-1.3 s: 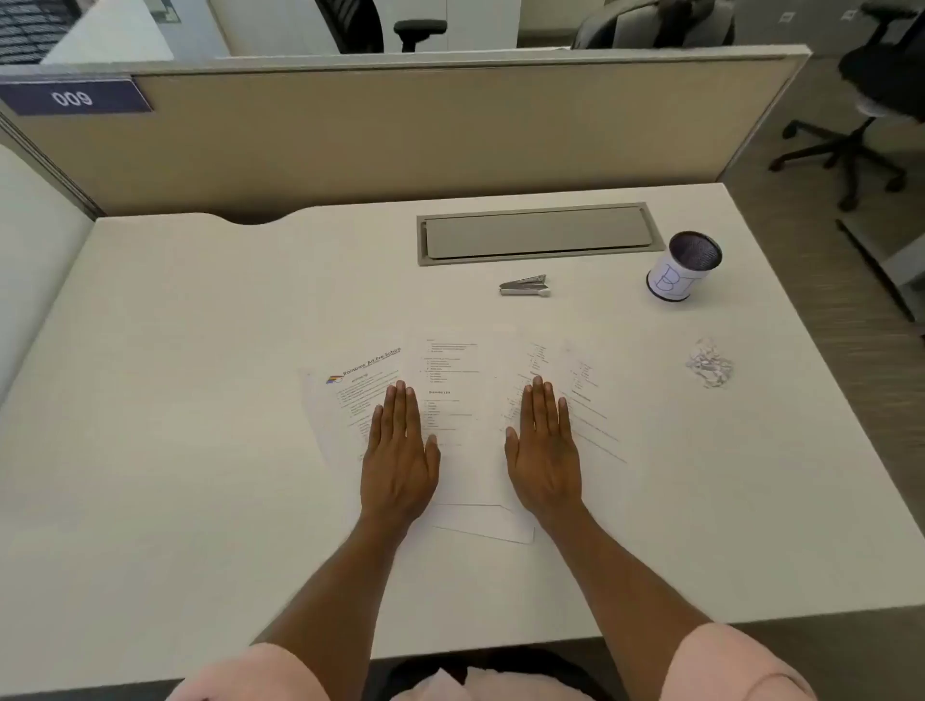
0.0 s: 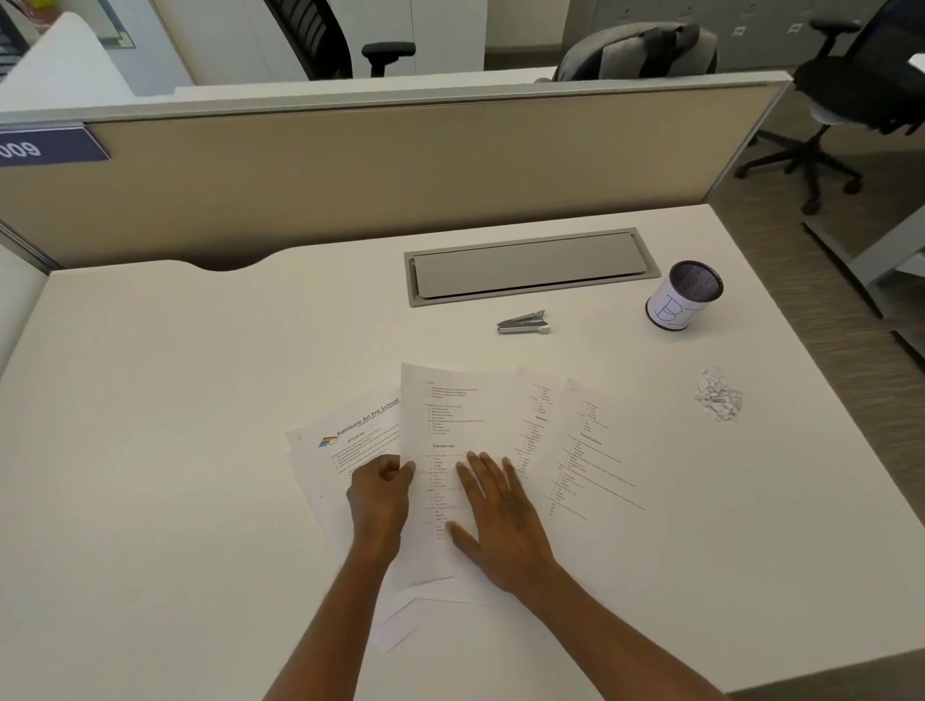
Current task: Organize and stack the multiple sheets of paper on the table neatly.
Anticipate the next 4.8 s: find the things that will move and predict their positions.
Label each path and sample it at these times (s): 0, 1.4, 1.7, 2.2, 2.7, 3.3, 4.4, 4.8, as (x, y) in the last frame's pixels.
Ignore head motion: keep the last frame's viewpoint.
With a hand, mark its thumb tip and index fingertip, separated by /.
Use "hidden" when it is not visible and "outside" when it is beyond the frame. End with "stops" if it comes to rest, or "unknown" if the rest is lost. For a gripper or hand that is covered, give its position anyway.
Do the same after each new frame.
stack of printed white paper sheets: (465, 484) (489, 487) (493, 483) (490, 480) (495, 480) (499, 459) (544, 535) (555, 541)
left hand: (407, 465)/(412, 468) (404, 468)/(413, 458) (407, 466)/(410, 448) (414, 461)/(425, 442) (419, 454)/(432, 437) (441, 481)/(449, 459) (331, 442)/(300, 443) (316, 440)/(314, 447)
right hand: (448, 519)/(464, 466) (567, 459)/(593, 436) (573, 454)/(583, 456) (559, 447)/(561, 455) (545, 452)/(546, 439) (547, 464)/(542, 444) (589, 536)/(585, 527) (601, 543)/(596, 533)

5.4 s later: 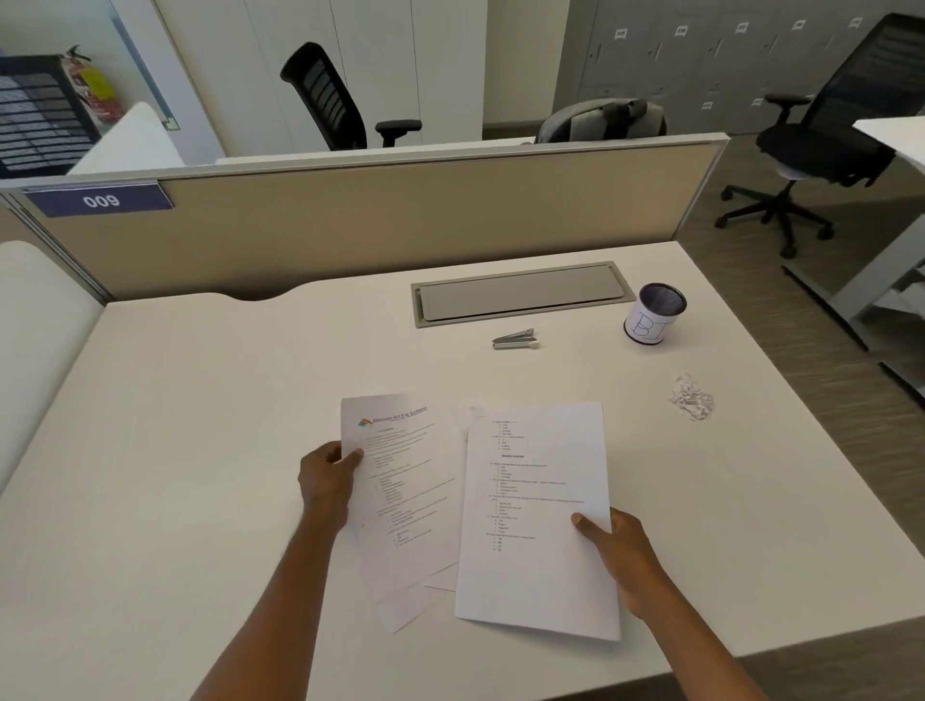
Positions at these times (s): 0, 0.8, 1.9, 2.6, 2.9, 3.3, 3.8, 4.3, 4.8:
stack of printed white paper sheets: (536, 516) (478, 504) (505, 531) (550, 515) (549, 514) (513, 509) (505, 513) (505, 508) (497, 492)
left hand: (358, 458)/(360, 456) (397, 445)/(400, 436) (442, 480)/(425, 467) (362, 470)/(331, 461) (364, 462)/(336, 440) (390, 454)/(389, 437) (444, 487)/(422, 442) (423, 483)/(441, 458) (450, 462)/(451, 446)
right hand: (577, 516)/(573, 510) (562, 511)/(558, 507) (550, 511)/(543, 494) (596, 497)/(590, 482) (597, 498)/(591, 484) (583, 496)/(577, 479) (560, 497)/(555, 479) (559, 492)/(556, 476) (538, 478)/(552, 456)

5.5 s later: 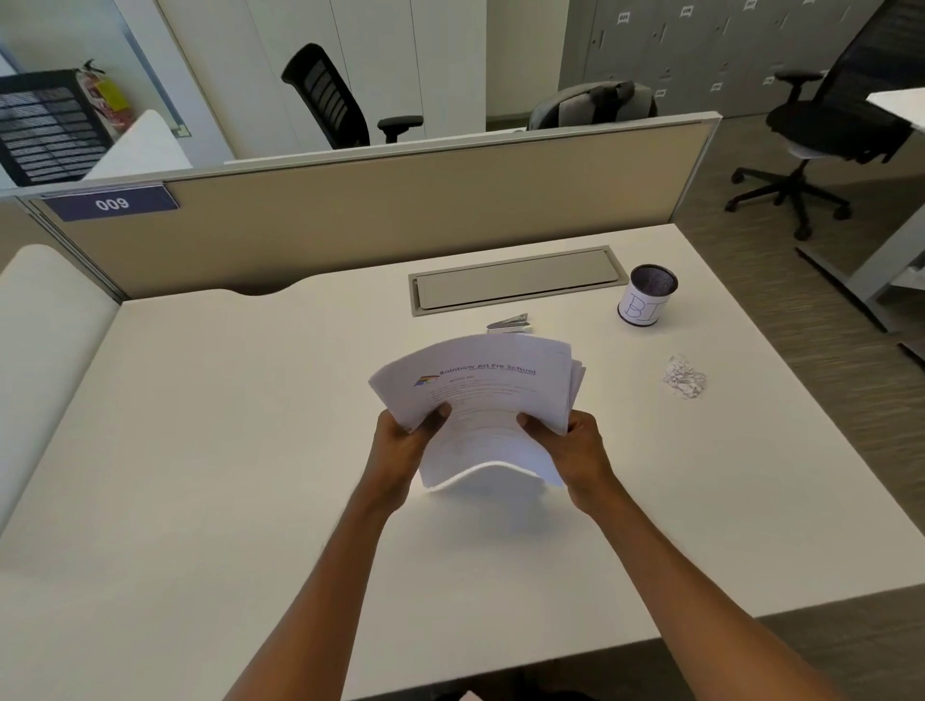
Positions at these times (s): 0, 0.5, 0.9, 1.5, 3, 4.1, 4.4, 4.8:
stack of printed white paper sheets: (484, 405) (489, 425) (489, 421) (455, 367) (488, 419) (476, 389) (486, 403) (480, 407)
left hand: (444, 408)/(449, 387) (455, 429)/(454, 407) (458, 435)/(458, 419) (447, 399)/(437, 379) (430, 433)/(429, 422) (423, 373)/(410, 391) (400, 351)/(405, 350) (409, 342)/(424, 340)
right hand: (523, 416)/(522, 418) (511, 441)/(517, 423) (509, 449)/(516, 429) (503, 422)/(507, 403) (542, 434)/(546, 421) (494, 358)/(488, 362) (515, 357)/(513, 363) (517, 373)/(516, 373)

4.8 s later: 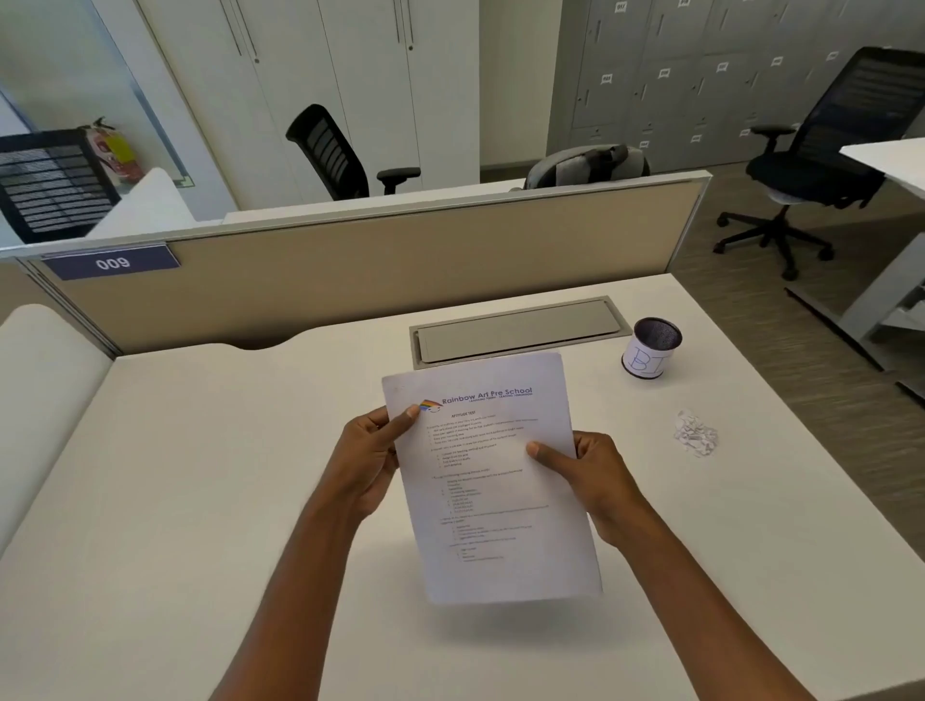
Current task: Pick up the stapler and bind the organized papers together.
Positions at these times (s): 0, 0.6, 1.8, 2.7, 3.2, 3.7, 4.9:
stack of printed white paper sheets: (491, 480) (487, 506) (488, 508) (494, 554) (486, 562) (485, 570) (479, 545)
small silver stapler: (517, 378) (517, 378) (517, 361) (507, 439) (506, 445) (505, 450) (531, 380)
left hand: (416, 411)/(431, 407) (433, 444)/(442, 447) (452, 443)/(463, 451) (471, 474)/(489, 478) (476, 474)/(494, 476) (485, 476)/(499, 488) (445, 466)/(457, 474)
right hand: (529, 444)/(528, 443) (524, 460)/(525, 465) (499, 377)/(504, 365) (487, 463)/(490, 437) (486, 467)/(491, 451) (482, 466)/(490, 458) (531, 403)/(539, 387)

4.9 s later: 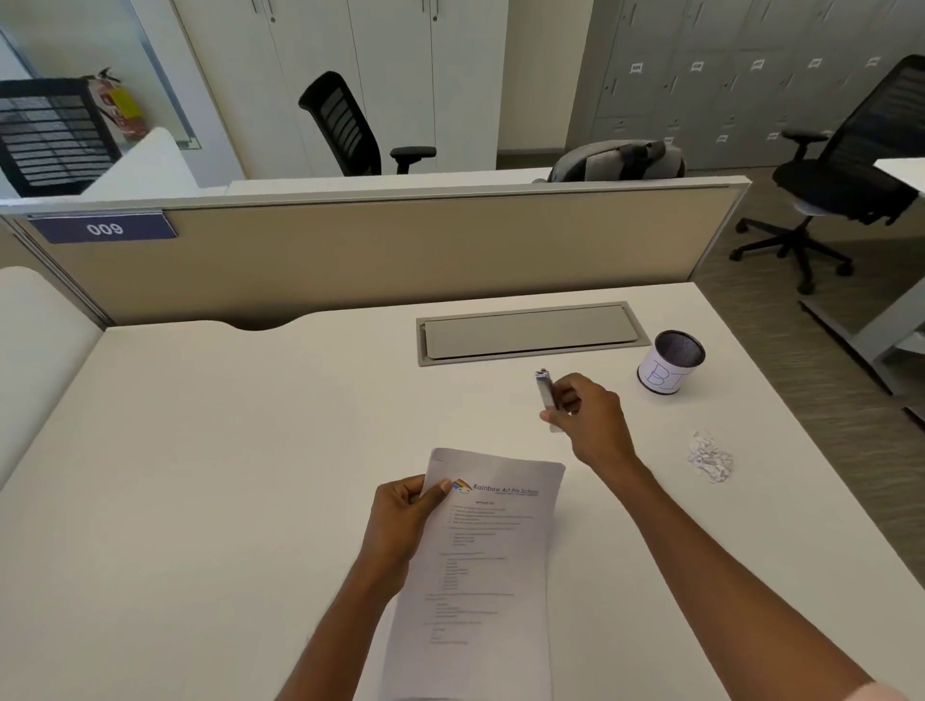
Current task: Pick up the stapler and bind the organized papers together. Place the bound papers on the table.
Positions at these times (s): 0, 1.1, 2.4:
stack of printed white paper sheets: (480, 571) (470, 510) (567, 569)
small silver stapler: (548, 395) (505, 375) (567, 455)
left hand: (449, 482)/(460, 491) (434, 460)/(445, 469) (447, 449)/(454, 454)
right hand: (544, 419)/(555, 402) (523, 391)/(512, 375) (636, 495)/(618, 479)

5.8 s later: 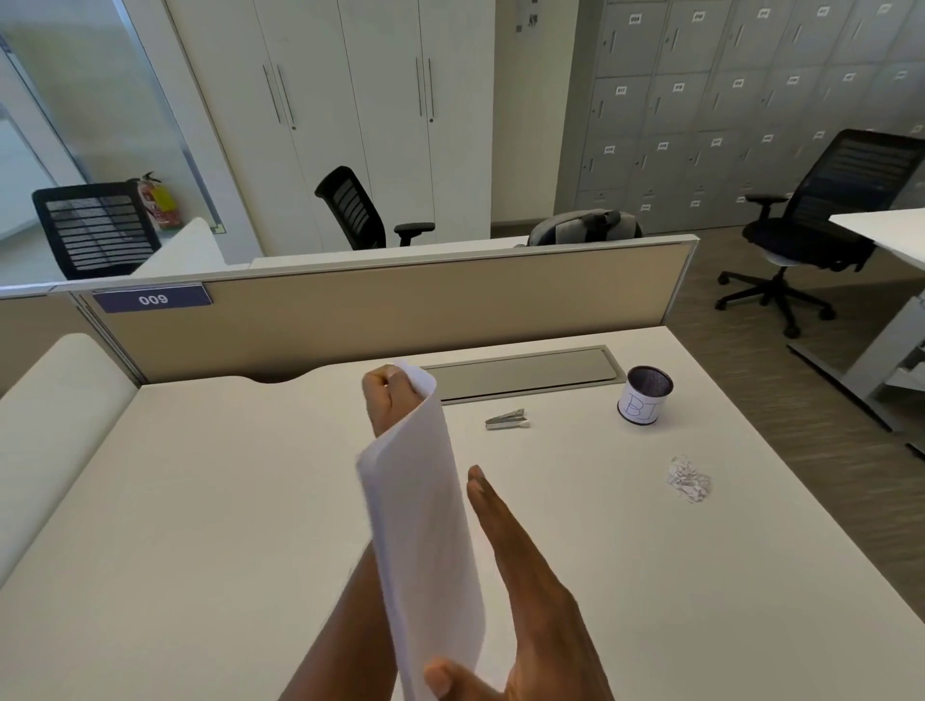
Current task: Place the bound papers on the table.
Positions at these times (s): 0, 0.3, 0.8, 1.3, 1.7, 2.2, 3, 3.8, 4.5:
stack of printed white paper sheets: (423, 535) (475, 488) (499, 491) (481, 488) (475, 508) (460, 481) (410, 511) (355, 495) (357, 426)
left hand: (390, 368)/(405, 387) (365, 370)/(382, 379) (414, 401)/(432, 412) (418, 484)/(430, 466) (419, 514)/(432, 496) (403, 508)/(409, 498) (350, 543)/(358, 533) (298, 525)/(296, 514) (306, 455)/(304, 444)
right hand: (417, 648)/(464, 468) (472, 591)/(521, 481) (565, 487)/(550, 474) (536, 504)/(527, 484) (526, 522)/(517, 502) (518, 518)/(516, 508) (478, 535)/(471, 527) (416, 514)/(412, 504) (413, 440)/(408, 433)

